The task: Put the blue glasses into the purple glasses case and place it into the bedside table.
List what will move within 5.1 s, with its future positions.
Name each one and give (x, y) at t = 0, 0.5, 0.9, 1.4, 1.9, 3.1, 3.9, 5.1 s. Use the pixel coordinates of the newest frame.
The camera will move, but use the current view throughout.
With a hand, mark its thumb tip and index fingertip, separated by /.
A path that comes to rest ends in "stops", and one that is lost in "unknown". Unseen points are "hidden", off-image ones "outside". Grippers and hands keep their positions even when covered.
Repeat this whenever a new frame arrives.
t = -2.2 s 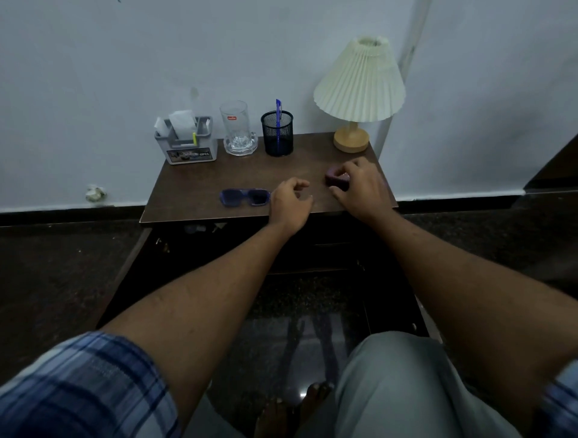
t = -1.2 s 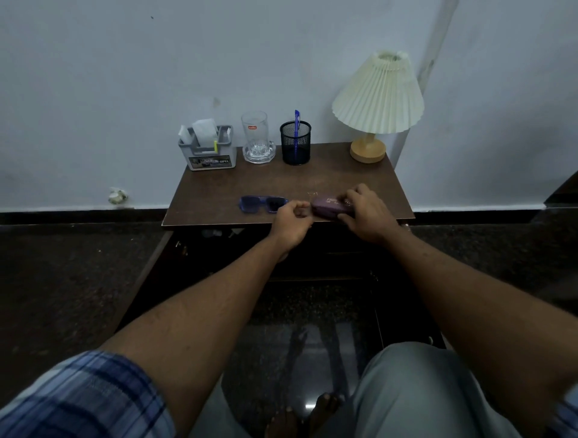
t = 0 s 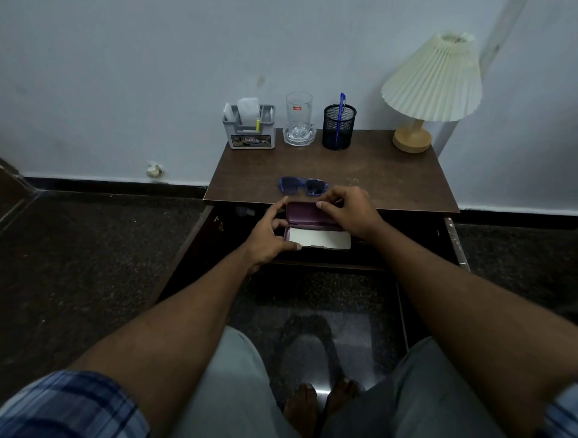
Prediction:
blue glasses: (303, 186) (302, 186) (300, 186) (300, 175) (307, 227) hidden hidden hidden
purple glasses case: (317, 228) (313, 227) (308, 226) (309, 225) (309, 221) (312, 228) (315, 224) (362, 234)
left hand: (301, 251)/(289, 203) (298, 251)/(284, 203) (293, 249)/(279, 204) (295, 247)/(282, 203) (298, 247)/(285, 201) (297, 244)/(292, 222) (294, 223)/(294, 215) (337, 235)/(335, 231)
right hand: (319, 204)/(321, 203) (316, 184)/(318, 183) (303, 187)/(305, 183) (303, 180)/(305, 176) (313, 229)/(312, 218) (335, 207)/(329, 217) (329, 222)/(330, 212) (383, 231)/(391, 231)

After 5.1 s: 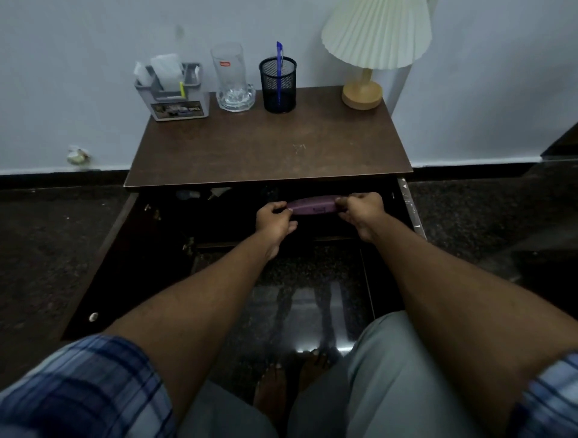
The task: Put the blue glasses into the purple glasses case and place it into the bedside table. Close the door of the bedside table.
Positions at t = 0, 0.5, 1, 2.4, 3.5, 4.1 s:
purple glasses case: (315, 206) hidden hidden (327, 199) stops
dark wooden cabinet door: (137, 262) (137, 262) (137, 262) (137, 262) (154, 275) (198, 259)
dark wooden cabinet door: (396, 275) (396, 275) (396, 275) (396, 275) (405, 312) (351, 282)
left hand: (289, 210)/(287, 205) (294, 204)/(297, 206) (304, 203)/(303, 204) (208, 235)/(212, 243) (126, 288)/(145, 296) (214, 278)/(210, 286)
right hand: (337, 201)/(345, 199) (344, 197)/(347, 194) (346, 193)/(356, 188) (361, 225)/(368, 227) (397, 273)/(387, 292) (343, 283)/(342, 285)

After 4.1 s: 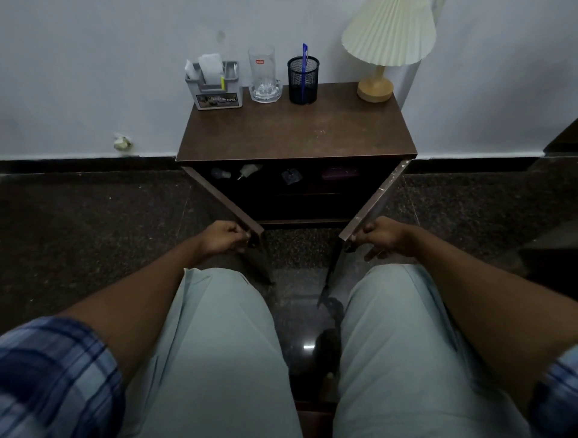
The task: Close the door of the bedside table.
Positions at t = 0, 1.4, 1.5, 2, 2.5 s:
dark wooden cabinet door: (235, 221) (245, 193) stops
dark wooden cabinet door: (363, 226) (351, 188) stops
left hand: (248, 236)/(245, 242) (281, 175)/(279, 182) (281, 174)/(279, 182) (281, 173)/(280, 184) (290, 186)/(287, 189)
right hand: (355, 241)/(354, 245) (309, 174)/(311, 186) (309, 174)/(311, 187) (306, 174)/(310, 186) (304, 186)/(309, 185)

